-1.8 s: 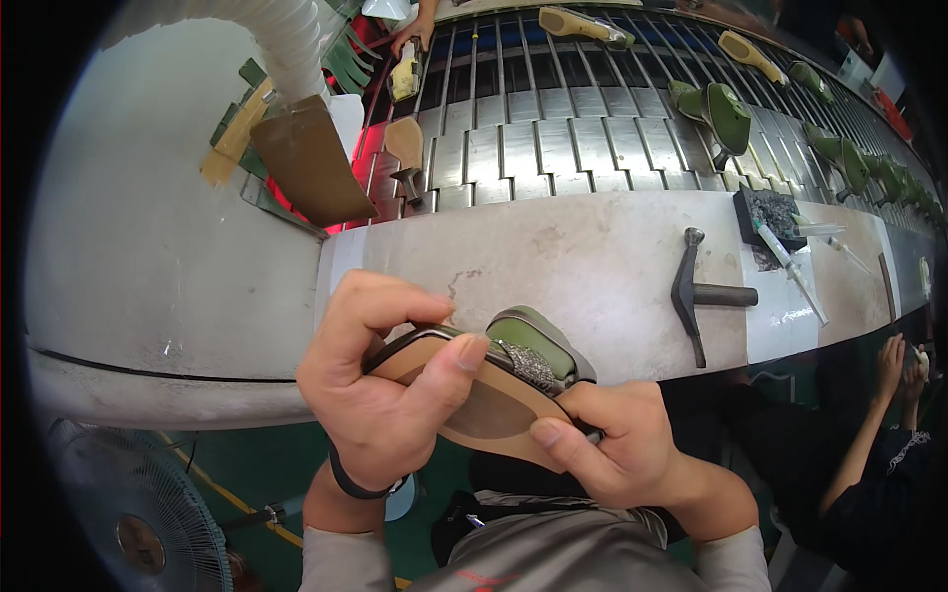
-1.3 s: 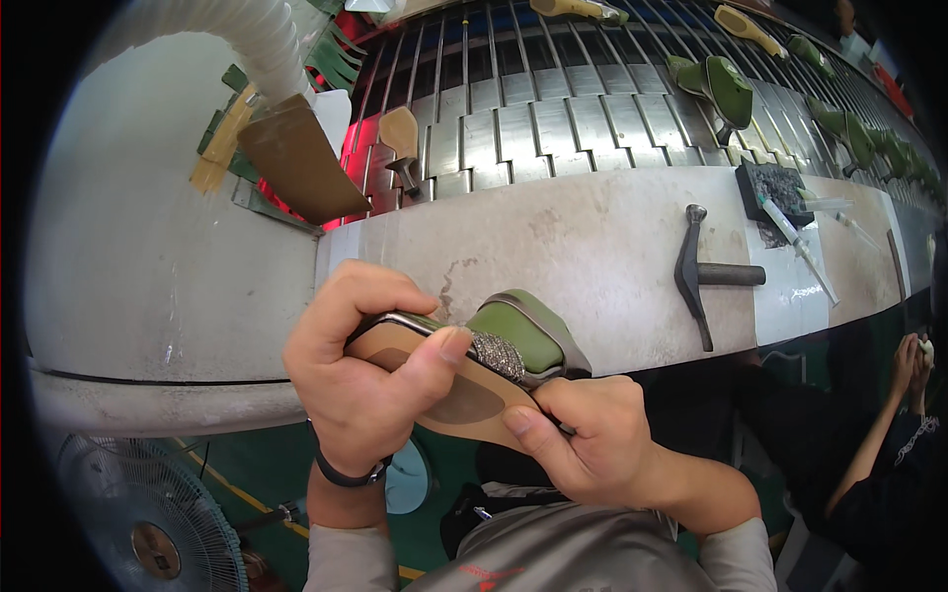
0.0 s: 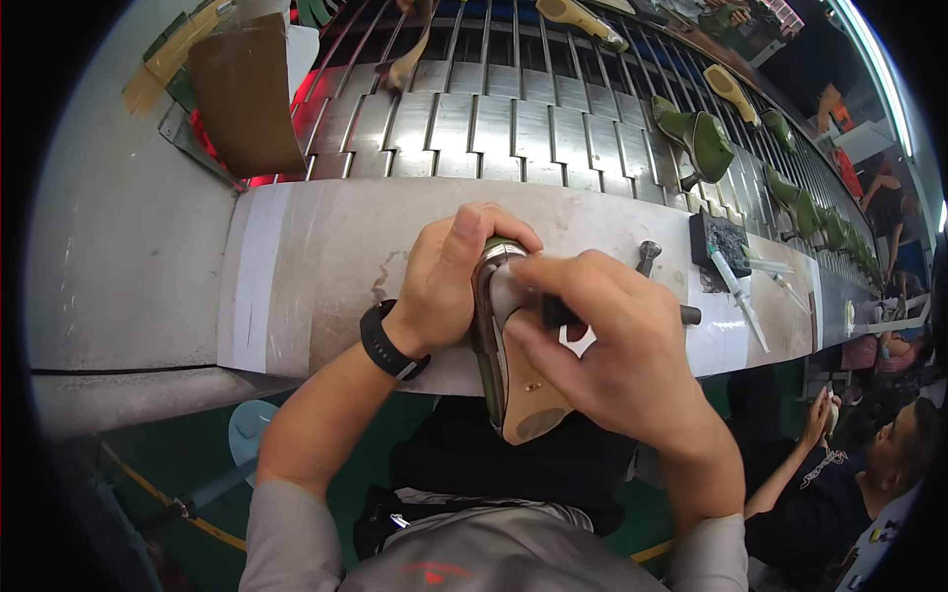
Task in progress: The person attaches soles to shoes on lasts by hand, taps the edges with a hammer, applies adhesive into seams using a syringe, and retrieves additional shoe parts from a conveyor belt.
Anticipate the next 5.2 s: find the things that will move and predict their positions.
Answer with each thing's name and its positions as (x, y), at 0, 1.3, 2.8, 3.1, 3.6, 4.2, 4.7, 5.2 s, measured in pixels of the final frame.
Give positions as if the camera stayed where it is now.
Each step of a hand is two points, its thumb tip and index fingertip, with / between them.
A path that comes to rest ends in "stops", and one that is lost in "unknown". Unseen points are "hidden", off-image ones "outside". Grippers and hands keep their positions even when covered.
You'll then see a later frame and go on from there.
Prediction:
green high-heeled shoe on a last: (518, 340) (503, 317) (491, 317) (458, 307) (463, 307) (466, 299) (482, 301) (500, 294)
cobbler's hammer: (655, 290) (655, 290) (655, 290) (655, 290) (655, 290) (655, 290) (655, 290) (609, 313)
left hand: (466, 200)/(531, 249) (524, 168)/(529, 201) (507, 185)/(504, 192) (428, 366)/(386, 289) (440, 358)/(427, 331) (444, 346)/(432, 337) (463, 331)/(467, 255) (509, 323)/(514, 222)
right hand: (534, 335)/(535, 257) (516, 268)/(537, 288) (470, 264)/(505, 259) (516, 315)/(535, 249) (479, 344)/(498, 331) (482, 339)/(498, 327) (523, 321)/(511, 263) (629, 329)/(617, 288)

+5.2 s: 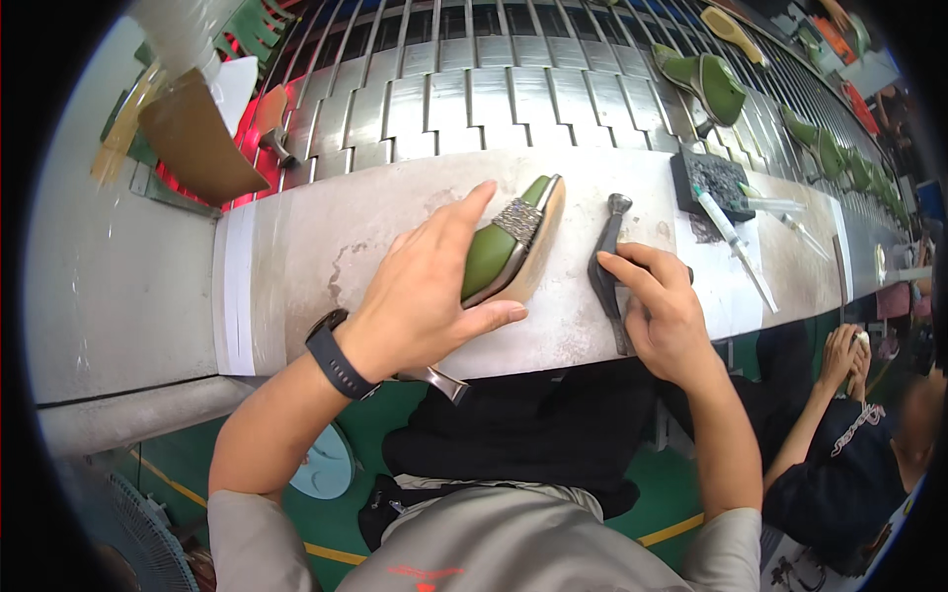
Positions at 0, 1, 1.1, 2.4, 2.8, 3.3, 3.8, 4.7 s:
green high-heeled shoe on a last: (486, 266) (503, 256) (499, 258) (485, 261) (474, 259) (449, 272) (446, 274) (475, 268)
cobbler's hammer: (615, 274) (616, 266) (616, 267) (611, 235) (582, 298) (521, 362) (472, 396) (546, 292)
left hand: (502, 297)/(487, 189) (504, 319)/(527, 189) (504, 321)/(528, 190) (495, 324)/(513, 194) (495, 320)/(507, 187) (467, 300)/(469, 195) (445, 284)/(451, 230) (490, 305)/(474, 214)
right hand: (639, 289)/(617, 245) (604, 276)/(593, 243) (592, 285)/(590, 244) (568, 251)/(570, 215) (532, 309)/(545, 261) (487, 350)/(496, 306) (439, 389)/(445, 349) (516, 294)/(527, 240)

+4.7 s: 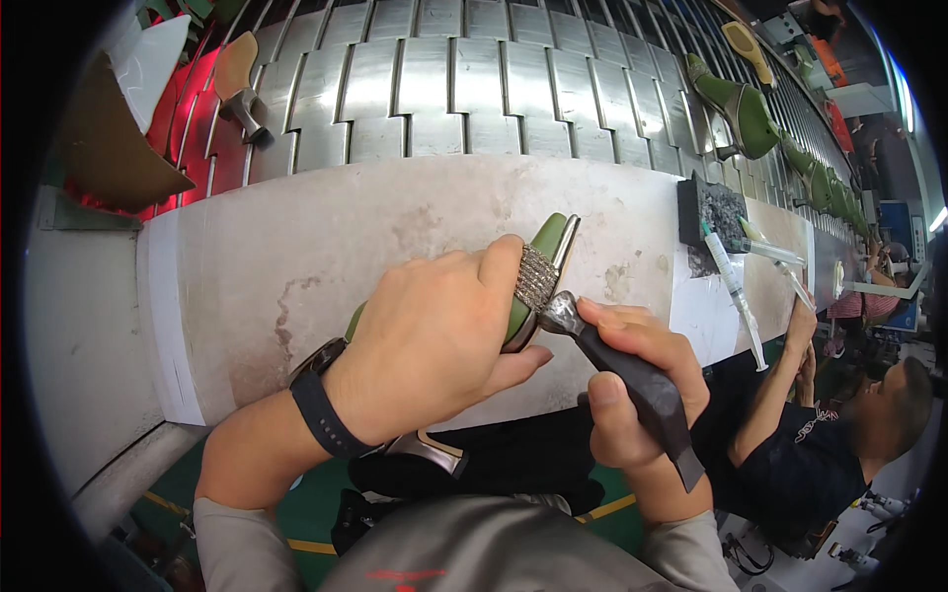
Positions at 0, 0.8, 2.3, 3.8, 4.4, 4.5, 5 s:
green high-heeled shoe on a last: (511, 311) (501, 306) (476, 262) (342, 354) (341, 353) (345, 354) (348, 350)
cobbler's hammer: (634, 382) (646, 343) (686, 337) (510, 466) (495, 514) (490, 544) (465, 568)
left hand: (524, 352)/(512, 246) (514, 350)/(504, 249) (525, 324)/(494, 145) (423, 435)/(374, 428) (397, 449)/(388, 444) (398, 451)/(389, 444) (413, 441)/(393, 432)
right hand: (585, 367)/(606, 312) (596, 323)/(595, 283) (637, 310)/(631, 242) (480, 450)/(469, 420) (446, 507)/(426, 479) (438, 521)/(419, 496) (419, 543)/(410, 527)

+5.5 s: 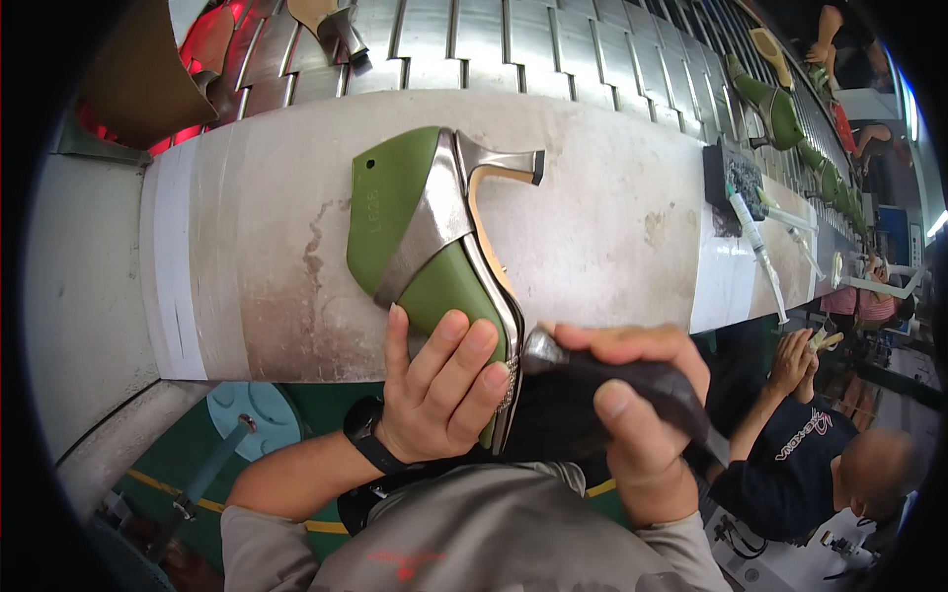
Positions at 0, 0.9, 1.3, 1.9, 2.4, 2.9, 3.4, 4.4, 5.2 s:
green high-heeled shoe on a last: (441, 266) (446, 280) (450, 285) (430, 284) (409, 273) (398, 270) (242, 209) (465, 492) (479, 436)
cobbler's hammer: (640, 392) (647, 259) (624, 192) (581, 147) (661, 366) (729, 408) (552, 262) stops
left hand: (494, 371)/(502, 351) (516, 423)/(522, 401) (525, 435)/(530, 407) (505, 430)/(514, 401) (471, 375)/(477, 359) (481, 372)/(447, 351) (118, 321)/(136, 223) (427, 532)/(432, 374) (414, 377)/(411, 354)
right hand: (595, 385)/(606, 341) (588, 303)/(567, 255) (551, 232)/(536, 200) (503, 175)/(499, 167) (624, 387)/(616, 331) (671, 417)/(672, 340) (518, 393)/(506, 334) (477, 494)/(518, 496) (545, 475)/(522, 427)

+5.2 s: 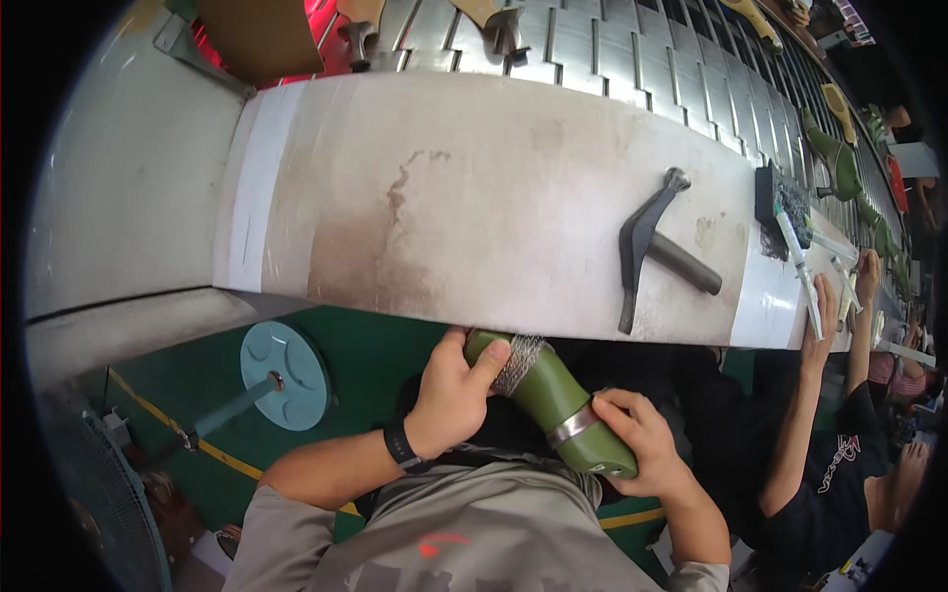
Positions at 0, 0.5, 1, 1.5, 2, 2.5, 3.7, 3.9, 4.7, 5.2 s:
green high-heeled shoe on a last: (551, 403) (555, 454) (568, 450) (511, 454) (519, 435) (526, 434) (526, 427) (513, 434) (591, 491) (584, 494)
adhesive syringe with green tip: (798, 263) (798, 263) (798, 263) (798, 263) (731, 365) (620, 453) (645, 471) (805, 346) (813, 290) (813, 290)
left hand: (506, 332)/(498, 317) (512, 432)/(508, 370) (539, 419)/(522, 340) (526, 405)/(534, 338) (563, 402)/(561, 358) (568, 407)/(569, 358) (565, 401)/(567, 356) (540, 392)/(545, 355) (592, 503)/(619, 401) (588, 500)/(617, 398)
right hand: (598, 455)/(594, 398) (579, 482)/(580, 468) (564, 483)/(580, 471) (730, 348)/(734, 315) (679, 516)/(726, 350) (595, 589)/(617, 470) (646, 589)/(658, 477) (827, 382)/(799, 314) (662, 421)/(658, 405) (654, 443)/(659, 407)

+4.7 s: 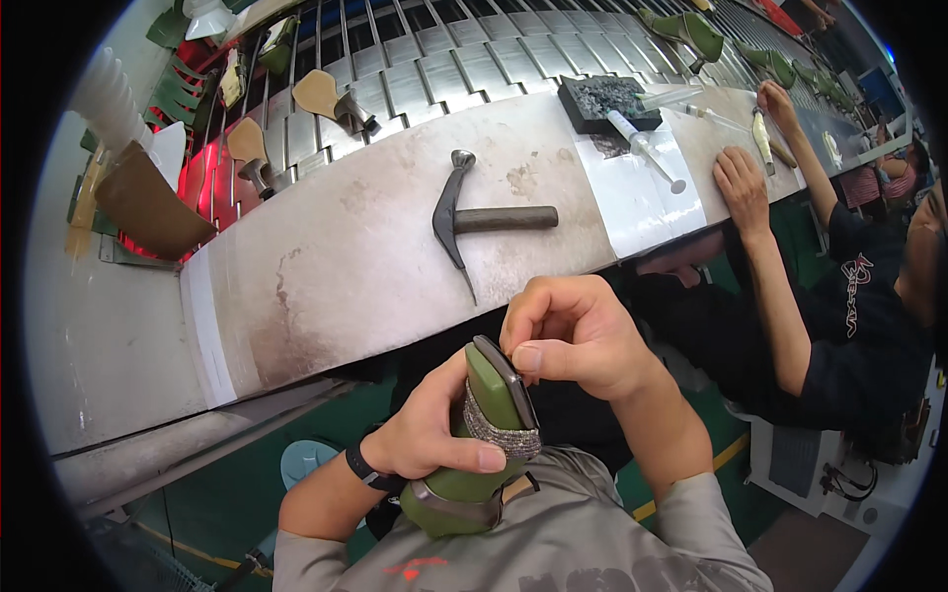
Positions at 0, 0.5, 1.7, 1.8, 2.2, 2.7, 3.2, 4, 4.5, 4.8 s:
green high-heeled shoe on a last: (477, 441) (465, 444) (175, 325) (173, 324) (162, 332) stops
left hand: (505, 457)/(517, 361) (500, 456)/(512, 358) (195, 352)/(188, 334) (187, 346)/(180, 331) (268, 434)/(270, 417) (462, 439)/(463, 417) (376, 373)/(361, 353) (382, 242)/(359, 189) (357, 112)/(343, 90) (367, 109)/(367, 103)
right hand: (515, 351)/(511, 340) (513, 372)/(505, 340) (445, 242)/(441, 196) (446, 247)/(445, 208) (387, 371)/(378, 327) (365, 504)/(311, 464) (460, 366)/(473, 366) (532, 267)/(534, 240) (507, 407)/(511, 371) (401, 147)/(408, 100)

